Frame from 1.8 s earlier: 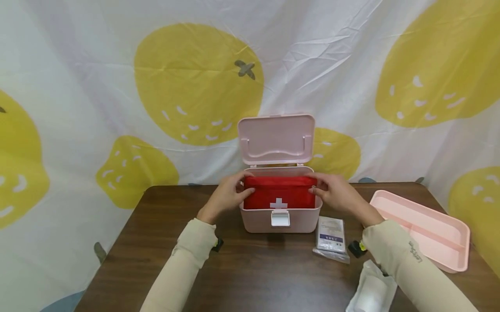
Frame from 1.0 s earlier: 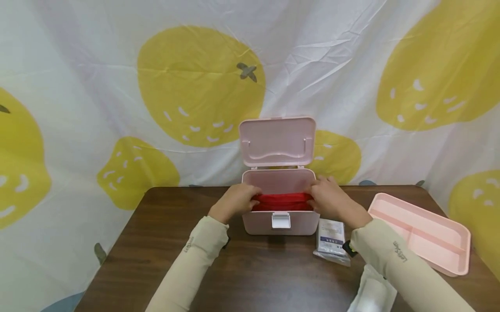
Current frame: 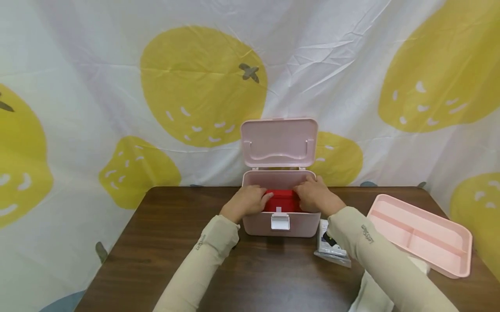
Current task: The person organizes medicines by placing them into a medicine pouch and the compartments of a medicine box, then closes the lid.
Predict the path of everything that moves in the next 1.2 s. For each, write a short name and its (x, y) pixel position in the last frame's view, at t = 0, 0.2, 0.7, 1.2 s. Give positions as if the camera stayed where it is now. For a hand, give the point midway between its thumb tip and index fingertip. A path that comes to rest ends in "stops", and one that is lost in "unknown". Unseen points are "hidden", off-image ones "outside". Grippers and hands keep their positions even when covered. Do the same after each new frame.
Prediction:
right hand: (299, 197) (298, 196) (298, 193) (313, 189)

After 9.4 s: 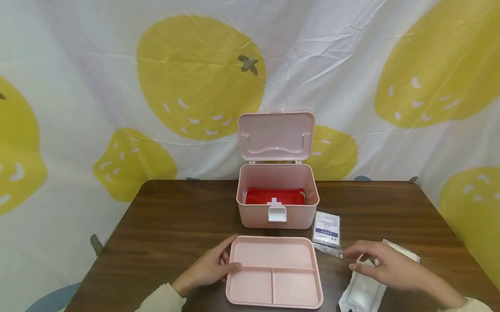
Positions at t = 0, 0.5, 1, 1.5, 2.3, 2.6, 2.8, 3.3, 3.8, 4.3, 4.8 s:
wrapped white bandage roll: (363, 290) (362, 290) (355, 289) (351, 277) (316, 246) (295, 243) (283, 243) (263, 246) (259, 250) stops
right hand: (343, 256) (354, 280) (353, 284) (345, 271) (310, 243) (290, 241) (279, 242) (262, 242) (261, 245) (258, 246) (263, 243)

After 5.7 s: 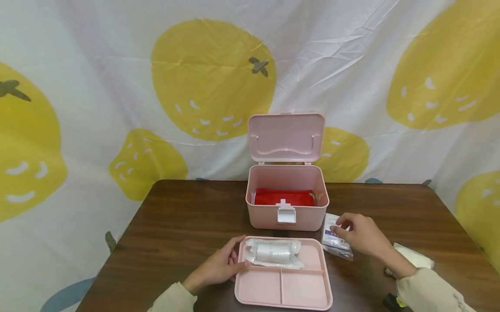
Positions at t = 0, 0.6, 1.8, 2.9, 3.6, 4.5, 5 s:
white gauze packet with blue label: (335, 235) (337, 235) (346, 234) (337, 246) (304, 250) (268, 272) (260, 274)
right hand: (331, 224) (343, 217) (342, 216) (324, 228) (306, 234) (268, 251) (259, 258)

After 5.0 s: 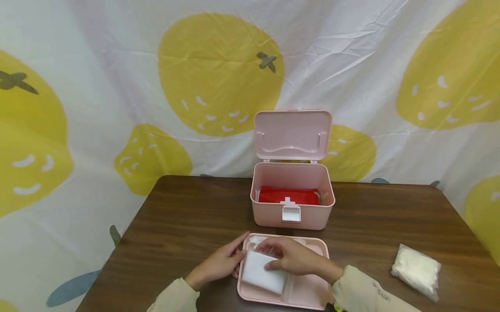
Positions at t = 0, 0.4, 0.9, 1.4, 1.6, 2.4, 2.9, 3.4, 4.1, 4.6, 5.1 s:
white gauze packet with blue label: (264, 272) (263, 278) (263, 281) stops
right hand: (263, 255) (262, 262) (264, 264) (265, 264) (270, 264) (276, 269) (282, 270) (316, 256) (386, 236) (424, 248) (417, 255)

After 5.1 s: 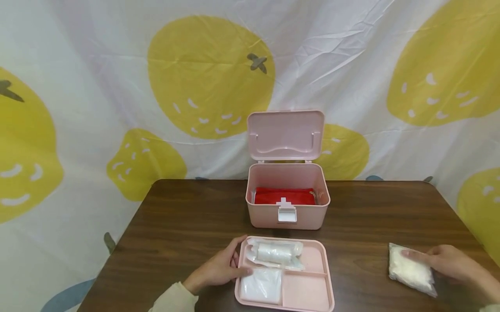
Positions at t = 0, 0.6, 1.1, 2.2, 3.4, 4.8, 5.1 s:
packet of cream gloves: (411, 269) (386, 253) (359, 244) (317, 260) (300, 287) stops
right hand: (413, 251) (381, 232) (358, 228) (323, 247) (305, 277) (296, 274) (297, 278)

